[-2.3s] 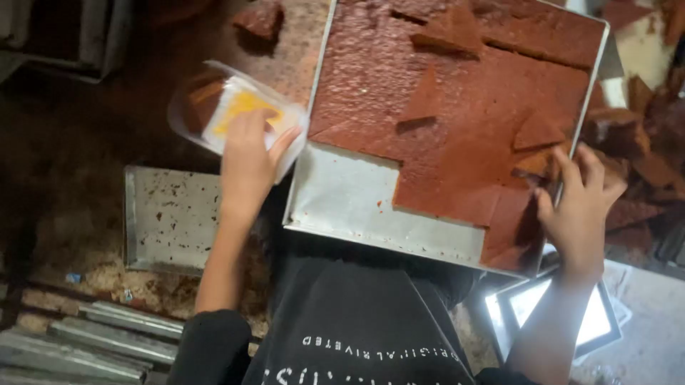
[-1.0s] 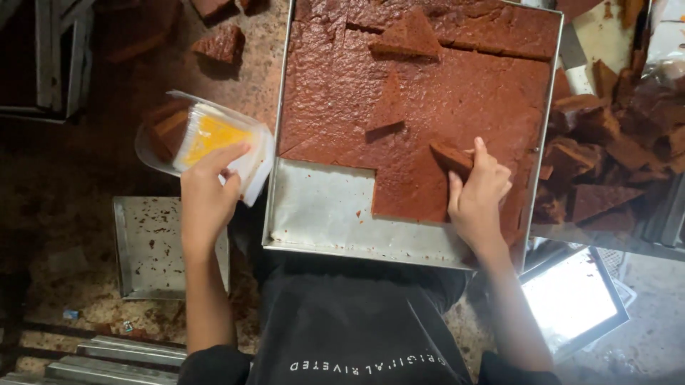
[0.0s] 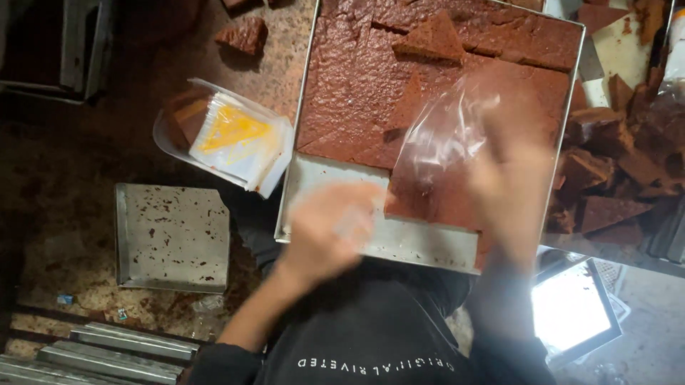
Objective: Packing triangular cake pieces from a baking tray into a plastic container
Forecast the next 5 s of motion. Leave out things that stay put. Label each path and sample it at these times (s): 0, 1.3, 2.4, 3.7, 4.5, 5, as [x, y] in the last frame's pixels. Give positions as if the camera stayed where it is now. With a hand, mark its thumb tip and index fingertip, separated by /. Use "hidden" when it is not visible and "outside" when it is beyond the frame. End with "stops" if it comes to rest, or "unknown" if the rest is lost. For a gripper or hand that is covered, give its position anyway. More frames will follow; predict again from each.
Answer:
triangular cake piece: [406, 106] [406, 106] [395, 177] hidden hidden hidden
triangular cake piece: [431, 40] [431, 40] [431, 40] [424, 43] [376, 121] [312, 176]
clear plastic bag: hidden hidden hidden hidden [236, 138] [279, 148]
left hand: [365, 210]/[384, 199] [268, 159]/[271, 155] [293, 169]/[314, 140] [290, 139]/[263, 157] [257, 165]/[259, 158] [286, 169]/[299, 122]
right hand: [482, 148]/[478, 106] [612, 98]/[637, 91] [399, 200]/[437, 170] [432, 51]/[457, 27] [387, 130]/[409, 115] [319, 187]/[310, 162]

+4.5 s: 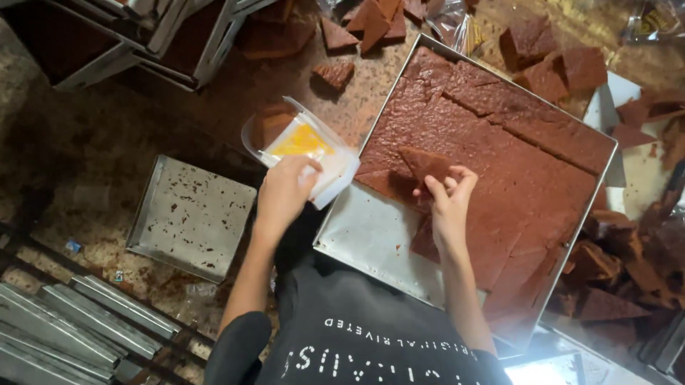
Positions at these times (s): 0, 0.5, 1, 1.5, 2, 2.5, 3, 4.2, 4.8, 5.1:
triangular cake piece: [425, 168] [370, 201] hidden hidden hidden hidden hidden hidden hidden hidden
triangular cake piece: hidden hidden hidden hidden [461, 149] [374, 181] [404, 198] hidden hidden hidden
triangular cake piece: hidden hidden hidden hidden hidden hidden hidden [435, 175] [337, 182] [393, 168]
clear plastic bag: [305, 150] [355, 171] hidden hidden hidden hidden hidden hidden hidden hidden
clear plastic bag: hidden hidden hidden hidden hidden [334, 169] [409, 204] hidden hidden hidden
clear plastic bag: hidden hidden hidden hidden hidden hidden hidden hidden [336, 166] [394, 184]
left hand: [315, 176]/[318, 171] [353, 189]/[380, 157] [340, 172]/[331, 178] [334, 175]/[324, 170] [332, 158]/[317, 171] [319, 182]/[337, 162] [395, 237]/[420, 227] [345, 171]/[310, 184] [320, 184]/[344, 148] [384, 231]/[405, 218]
right hand: [432, 177]/[453, 170] [372, 210]/[373, 189] [436, 150]/[450, 129] [369, 169]/[367, 153] [449, 150]/[480, 142] [389, 207]/[397, 193] [413, 186]/[408, 175] [443, 188]/[454, 183] [342, 199]/[337, 195] [416, 167]/[411, 152]

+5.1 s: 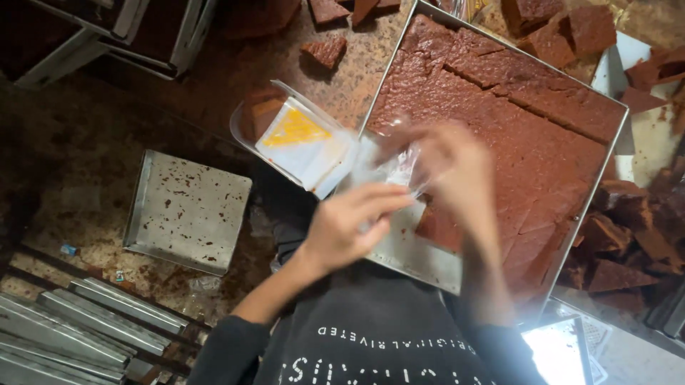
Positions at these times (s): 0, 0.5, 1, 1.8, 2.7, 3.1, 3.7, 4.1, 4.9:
triangular cake piece: hidden hidden hidden [435, 127] [415, 137] [338, 161] hidden hidden hidden
triangular cake piece: hidden hidden hidden hidden hidden hidden hidden [461, 166] [480, 151]
left hand: [390, 217]/[412, 202] [340, 162]/[335, 158] [317, 155]/[315, 155] [364, 163]/[368, 150] [322, 157]/[311, 151] [332, 160]/[341, 126] [344, 156]/[319, 168] [312, 152]/[308, 142] [324, 151]/[314, 144]
right hand: [420, 145]/[414, 129] [370, 127]/[381, 93] [445, 91]/[463, 80] [559, 98]/[559, 97] [424, 149]/[432, 128] [342, 180]/[335, 163] [391, 164]/[412, 132] [461, 157]/[486, 153] [494, 161]/[517, 155]

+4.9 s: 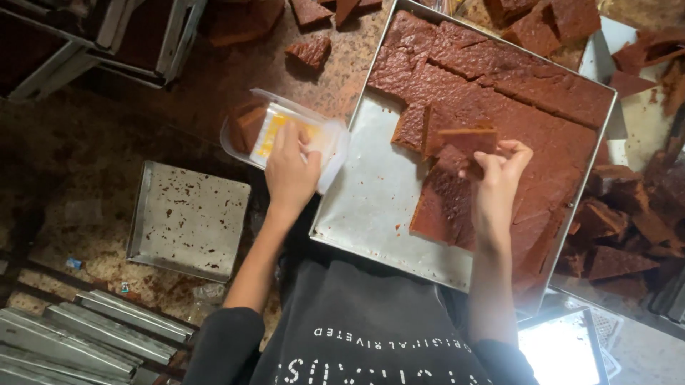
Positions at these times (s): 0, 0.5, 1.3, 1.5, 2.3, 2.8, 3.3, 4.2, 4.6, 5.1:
triangular cake piece: [469, 142] [339, 156] hidden hidden hidden hidden hidden hidden hidden hidden
triangular cake piece: [439, 126] [439, 126] [437, 119] [414, 118] [390, 131] [335, 159] hidden hidden hidden hidden
triangular cake piece: hidden hidden hidden hidden hidden hidden hidden [393, 163] [396, 174] [342, 160]
left hand: [313, 150]/[303, 143] [323, 165]/[338, 119] [315, 143]/[306, 155] [306, 157]/[297, 148] [312, 155]/[301, 146] [329, 167]/[333, 123] [288, 152]/[292, 168] [320, 137]/[306, 152] [318, 138]/[295, 160] [312, 162]/[331, 128]
right hand: [483, 151]/[506, 144] [344, 177]/[337, 152] [427, 123]/[449, 118] [430, 125]/[441, 110] [406, 159]/[417, 141] [344, 182]/[333, 175] [543, 91]/[632, 44] [381, 183]/[396, 179] [400, 180]/[425, 169] [342, 184]/[355, 157]

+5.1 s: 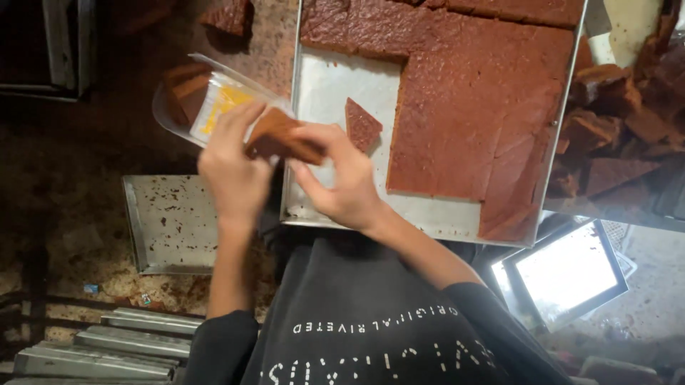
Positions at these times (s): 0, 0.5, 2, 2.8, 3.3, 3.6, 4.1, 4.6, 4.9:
triangular cake piece: [283, 137] [362, 125] hidden hidden hidden hidden hidden hidden hidden
triangular cake piece: hidden hidden hidden [429, 98] [354, 120] [348, 110] hidden hidden hidden
triangular cake piece: hidden hidden hidden hidden [386, 191] [394, 191] [404, 190] [416, 131] [401, 115]
clear plastic bag: [252, 128] [358, 142] hidden hidden hidden hidden hidden hidden hidden
clear plastic bag: hidden hidden hidden hidden [292, 126] [369, 121] hidden hidden hidden
left hand: [259, 145]/[264, 103] [350, 193]/[369, 173] [276, 134]/[280, 118] [253, 134]/[262, 119] [298, 142]/[310, 96] [369, 181]/[390, 166] [280, 127]/[275, 127] [270, 130]/[266, 131] [250, 126]/[233, 106]
right hand: [292, 164]/[295, 130] [353, 121]/[354, 110] [482, 18]/outside [428, 121]/[457, 116] [393, 144]/[405, 122] [372, 120]/[399, 106] [435, 166]/[412, 141] [443, 139]/[455, 131] [428, 122]/[437, 123]

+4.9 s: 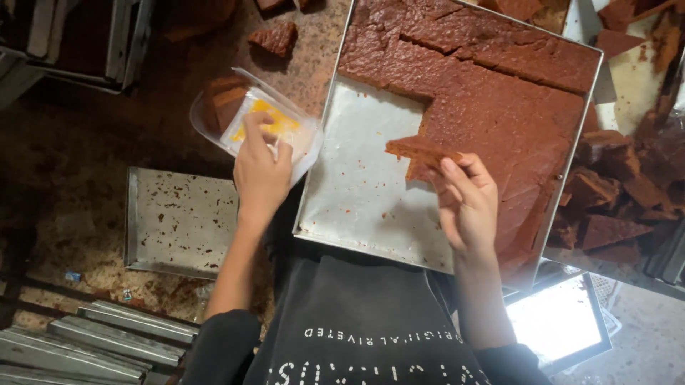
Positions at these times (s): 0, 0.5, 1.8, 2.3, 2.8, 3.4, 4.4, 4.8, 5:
triangular cake piece: [423, 153] [319, 166] hidden hidden hidden hidden hidden hidden hidden
triangular cake piece: hidden hidden hidden hidden [439, 231] [470, 215] [458, 162] stops
triangular cake piece: hidden hidden hidden hidden hidden hidden [461, 213] [502, 209] [486, 188]
left hand: [282, 143]/[269, 123] [274, 161]/[291, 135] [415, 241]/[422, 221] [415, 238]/[420, 227] [424, 227]/[426, 204] [413, 277]/[418, 261] [306, 139]/[281, 153] [310, 141]/[288, 146] [309, 143]/[298, 147]
right hand: [447, 163]/[455, 164] [330, 190]/[334, 185] [482, 254]/[529, 240] [496, 261]/[529, 248] [429, 240]/[455, 219] [467, 216]/[494, 203] [474, 217]/[486, 200] [486, 214]/[509, 212] [477, 196]/[483, 227]

